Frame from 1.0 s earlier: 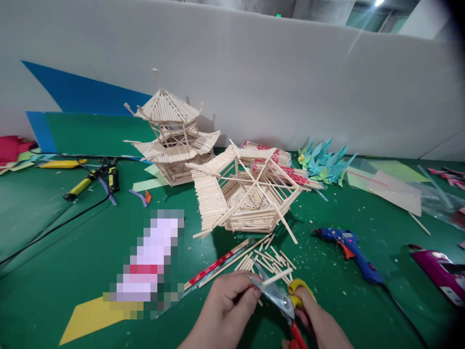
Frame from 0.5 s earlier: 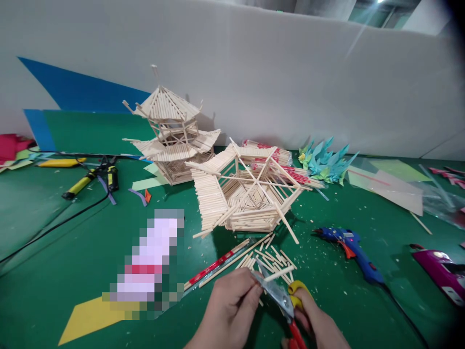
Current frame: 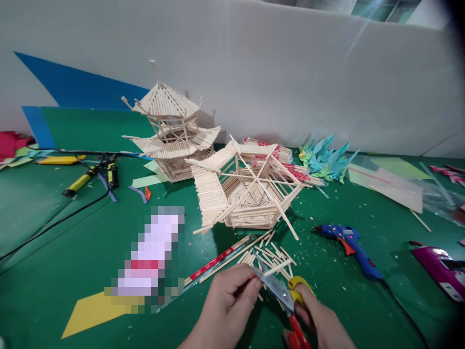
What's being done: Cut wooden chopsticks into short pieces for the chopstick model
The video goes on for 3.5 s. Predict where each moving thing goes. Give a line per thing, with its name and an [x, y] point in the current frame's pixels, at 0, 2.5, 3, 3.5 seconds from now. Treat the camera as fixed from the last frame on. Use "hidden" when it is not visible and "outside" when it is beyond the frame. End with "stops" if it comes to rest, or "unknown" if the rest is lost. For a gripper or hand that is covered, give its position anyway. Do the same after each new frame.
snips with red and yellow handles: [288, 302] [319, 272] stops
short wooden chopstick piece: [274, 269] hidden [255, 263] [261, 257]
short wooden chopstick piece: hidden hidden [275, 277] [265, 261]

